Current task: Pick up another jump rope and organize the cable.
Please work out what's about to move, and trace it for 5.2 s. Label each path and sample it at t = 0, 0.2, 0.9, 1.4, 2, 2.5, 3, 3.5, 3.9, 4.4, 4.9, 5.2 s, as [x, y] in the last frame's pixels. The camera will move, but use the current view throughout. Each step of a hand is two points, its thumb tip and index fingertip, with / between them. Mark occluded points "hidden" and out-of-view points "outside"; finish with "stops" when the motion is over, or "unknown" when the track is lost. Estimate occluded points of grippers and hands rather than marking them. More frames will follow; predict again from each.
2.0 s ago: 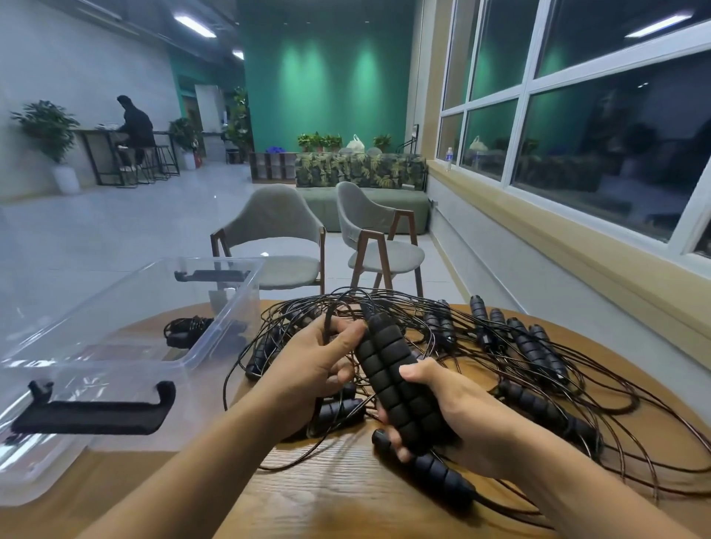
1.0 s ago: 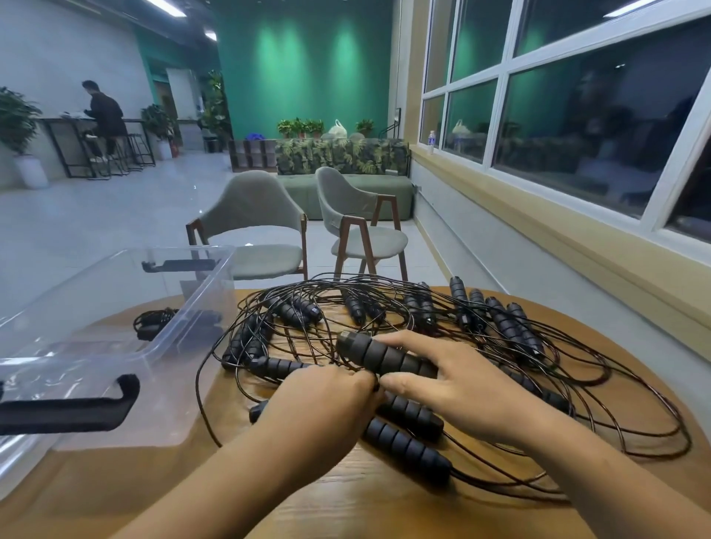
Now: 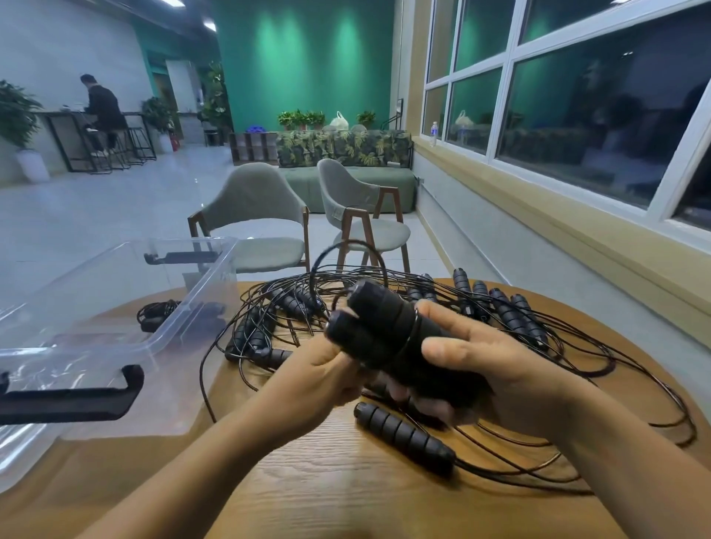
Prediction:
black jump rope with foam handles: [402, 347] [409, 317] [408, 316] [395, 415] [410, 319] [428, 304] [428, 302] [393, 349] [392, 354] [389, 422] [399, 347] [410, 314]
left hand: [380, 346]/[378, 380] [377, 337]/[372, 381] [377, 336]/[357, 366] [395, 367]/[358, 379] [371, 318]/[372, 355] [348, 322]/[337, 302] [360, 328]/[370, 316] [355, 406]/[367, 391] [396, 413]/[370, 409] [393, 400]/[359, 377] [360, 330]/[366, 359] [376, 331]/[380, 364]
right hand: [425, 355]/[395, 341] [424, 322]/[400, 306] [409, 335]/[398, 295] [405, 421]/[372, 404] [426, 322]/[383, 307] [438, 304]/[427, 263] [437, 304]/[430, 259] [368, 371]/[372, 299] [385, 375]/[370, 315] [414, 430]/[359, 393] [410, 366]/[379, 330] [418, 330]/[399, 306]

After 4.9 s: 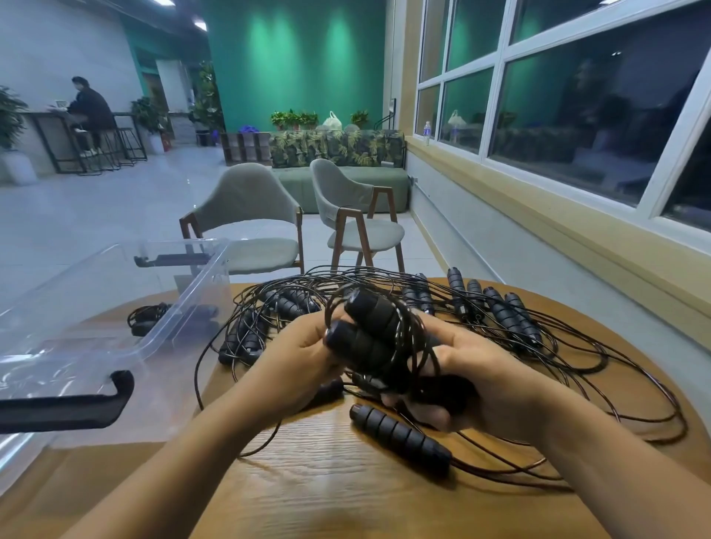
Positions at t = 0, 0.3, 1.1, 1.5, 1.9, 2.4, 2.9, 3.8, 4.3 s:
black jump rope with foam handles: [394, 348] [404, 314] [404, 369] [410, 406] [421, 435] [405, 411] [412, 317] [398, 373] [388, 449]
left hand: [354, 332]/[361, 360] [370, 332]/[375, 366] [393, 389]/[377, 386] [399, 419]/[363, 391] [398, 424]/[385, 401] [376, 346]/[362, 368] [379, 351]/[373, 377] [393, 400]/[381, 385] [384, 388]/[367, 376]
right hand: [406, 367]/[374, 331] [413, 330]/[393, 306] [418, 392]/[396, 363] [434, 425]/[401, 396] [456, 448]/[416, 426] [431, 430]/[382, 407] [421, 334]/[390, 328] [403, 397]/[382, 361] [407, 452]/[367, 435]

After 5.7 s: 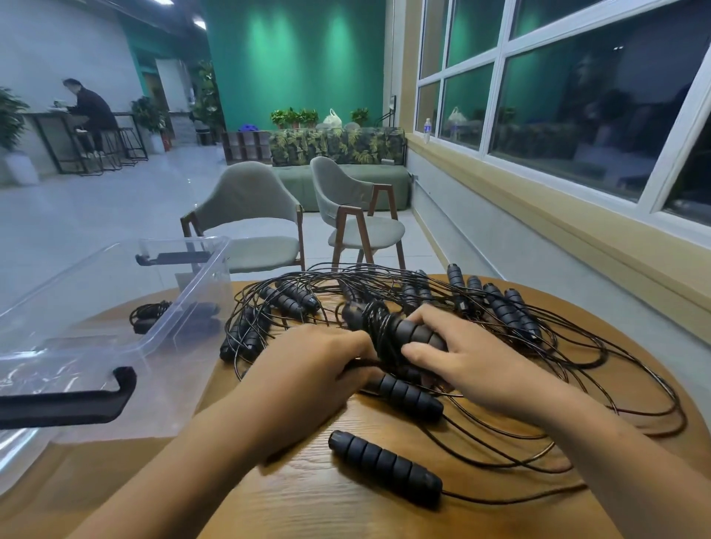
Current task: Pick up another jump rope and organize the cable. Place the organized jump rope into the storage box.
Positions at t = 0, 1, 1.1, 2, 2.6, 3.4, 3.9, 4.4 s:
black jump rope with foam handles: [391, 331] [376, 352] [377, 341] [363, 319] [342, 325] [147, 255] [144, 295] [159, 341]
right hand: [408, 348]/[405, 343] [409, 361]/[378, 357] [411, 348]/[379, 342] [391, 351]/[383, 313] [367, 366]/[355, 317] [156, 258]/[150, 228] [132, 270]/[147, 256] [150, 268]/[157, 265]

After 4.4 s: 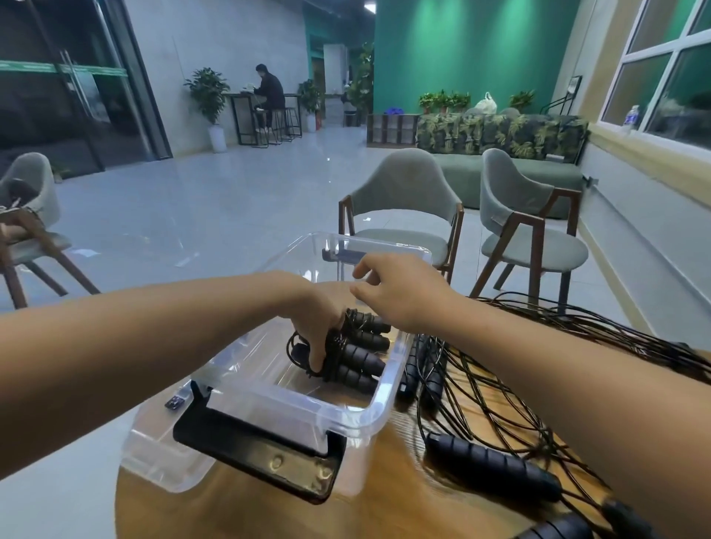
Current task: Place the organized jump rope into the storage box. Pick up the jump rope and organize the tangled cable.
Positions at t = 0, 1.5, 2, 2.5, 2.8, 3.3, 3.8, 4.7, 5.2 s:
left hand: [322, 368]/[339, 331] [392, 300]/[386, 297] [649, 494]/[631, 456] outside outside outside outside outside outside
right hand: [354, 280]/[355, 273] [443, 289]/[436, 278] [700, 435]/[679, 407] outside outside outside outside outside outside

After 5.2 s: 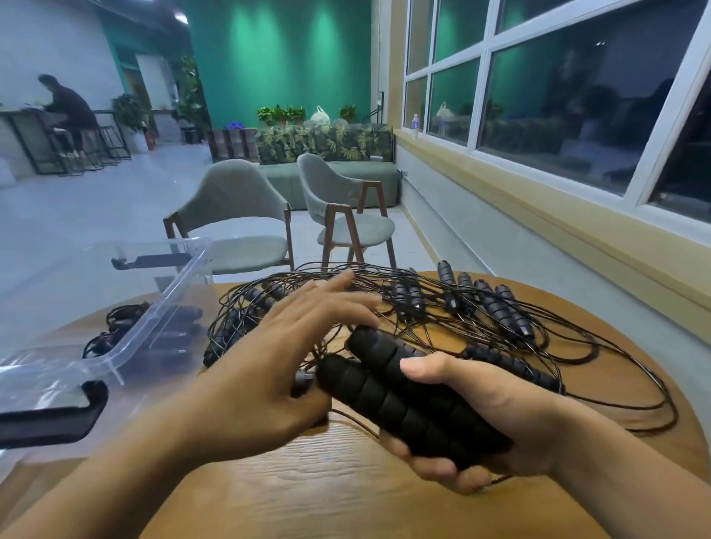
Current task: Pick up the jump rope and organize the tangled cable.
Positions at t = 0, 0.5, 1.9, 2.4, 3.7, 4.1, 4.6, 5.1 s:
black jump rope with foam handles: [409, 398] [418, 383] [411, 346] [414, 447] [428, 312] [409, 404] [391, 440] [408, 340]
left hand: [346, 367]/[401, 310] [321, 301]/[350, 338] [382, 361]/[374, 373] [393, 457]/[346, 417] [370, 347]/[378, 357] [377, 414]/[359, 390] [363, 343]/[343, 379] [338, 326]/[355, 358]
right hand: [394, 365]/[347, 390] [382, 343]/[380, 411] [402, 371]/[395, 325] [436, 464]/[405, 442] [423, 331]/[416, 268] [403, 415]/[376, 372] [417, 437]/[358, 414] [432, 338]/[381, 321]

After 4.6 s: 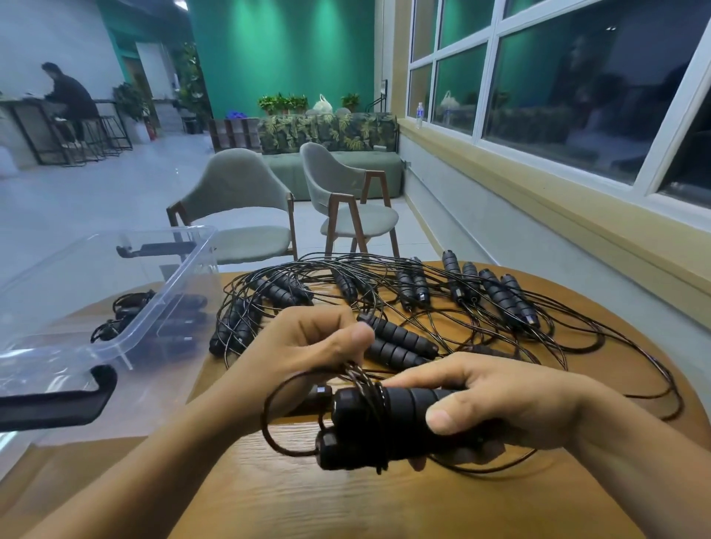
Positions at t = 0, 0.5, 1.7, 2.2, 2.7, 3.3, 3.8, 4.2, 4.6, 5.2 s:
black jump rope with foam handles: [398, 425] [414, 327] [415, 368] [410, 417] [407, 346] [433, 291] [423, 288] [425, 285] [410, 338] [399, 440]
left hand: [371, 327]/[351, 363] [346, 311]/[362, 344] [384, 377]/[367, 365] [377, 341]/[368, 360] [357, 331]/[348, 371] [367, 311]/[385, 314] [366, 308]/[365, 322] [351, 291]/[363, 301] [385, 334]/[388, 325] [390, 343]/[367, 345]
right hand: [426, 420]/[366, 399] [442, 322]/[389, 306] [412, 379]/[393, 343] [439, 413]/[378, 399] [431, 345]/[366, 335] [452, 281]/[419, 260] [429, 300]/[431, 241] [427, 299]/[433, 238] [393, 352]/[384, 291] [427, 442]/[366, 405]

